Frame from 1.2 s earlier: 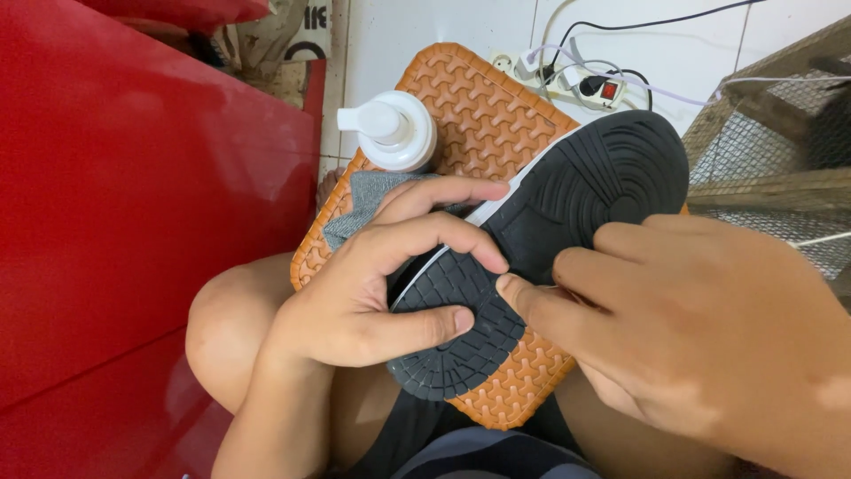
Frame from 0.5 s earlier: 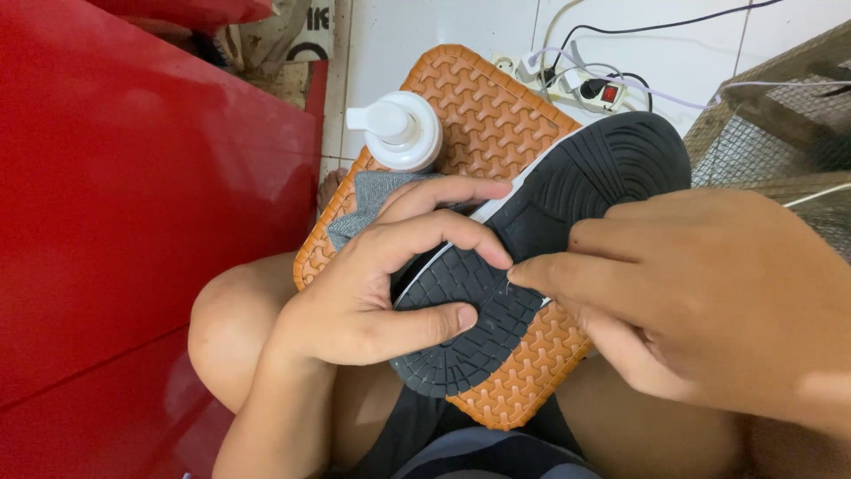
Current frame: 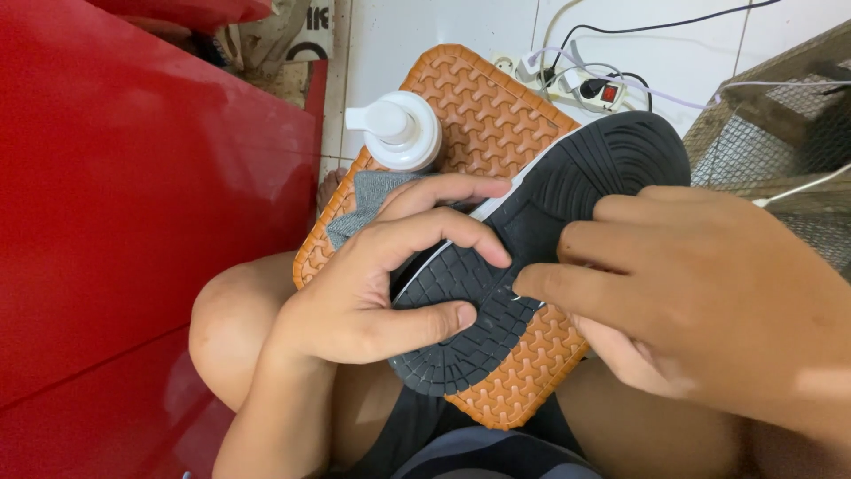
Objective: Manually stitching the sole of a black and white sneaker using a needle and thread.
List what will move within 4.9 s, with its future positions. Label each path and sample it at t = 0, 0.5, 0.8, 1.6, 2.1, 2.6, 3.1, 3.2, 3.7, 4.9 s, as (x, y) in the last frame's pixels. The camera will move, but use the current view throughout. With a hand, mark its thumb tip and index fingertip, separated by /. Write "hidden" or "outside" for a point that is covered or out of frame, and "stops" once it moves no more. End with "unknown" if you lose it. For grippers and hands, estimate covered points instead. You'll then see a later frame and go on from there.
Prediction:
thin bent metal needle: (516, 297) (509, 295) (510, 296) (507, 294) (503, 276) (509, 293) (507, 293) (507, 293) (501, 292) (511, 292)
right hand: (557, 290)/(526, 283) (573, 302)/(530, 277) (569, 299)/(534, 281) (570, 295)/(528, 276) (558, 273)/(531, 271) (574, 300)/(529, 274) (572, 300)/(529, 276) (572, 299)/(529, 275) (566, 289)/(525, 285) (581, 278)/(534, 275)

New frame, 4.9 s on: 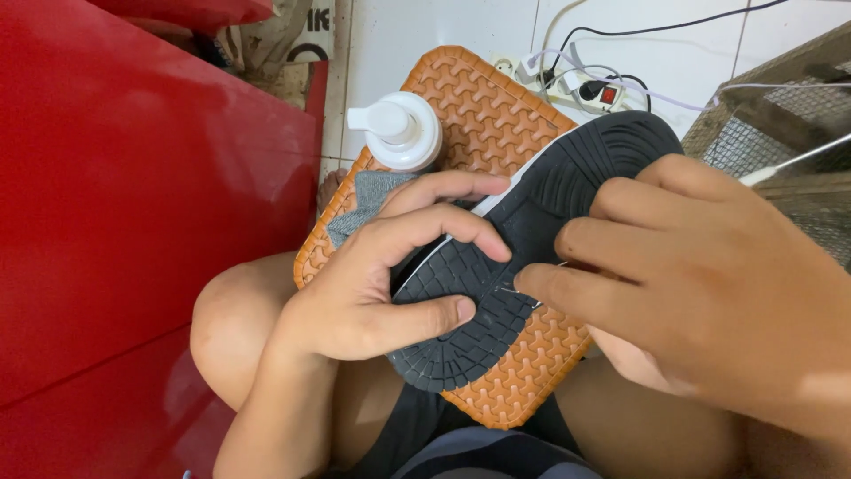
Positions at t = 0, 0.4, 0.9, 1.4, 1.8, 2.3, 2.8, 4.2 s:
thin bent metal needle: (511, 290) (506, 294) (503, 292) (505, 295) (503, 293) (509, 293) (507, 297) (487, 310)
left hand: (473, 306)/(497, 262) (473, 305)/(497, 261) (474, 305)/(498, 260) (473, 305)/(497, 260) (474, 305)/(498, 260) (475, 306)/(499, 261) (476, 306)/(498, 262) (473, 302)/(468, 303)
right hand: (579, 276)/(533, 273) (569, 293)/(525, 278) (567, 286)/(522, 278) (574, 295)/(525, 275) (570, 300)/(526, 279) (572, 284)/(531, 277) (565, 301)/(522, 276) (547, 292)/(508, 293)

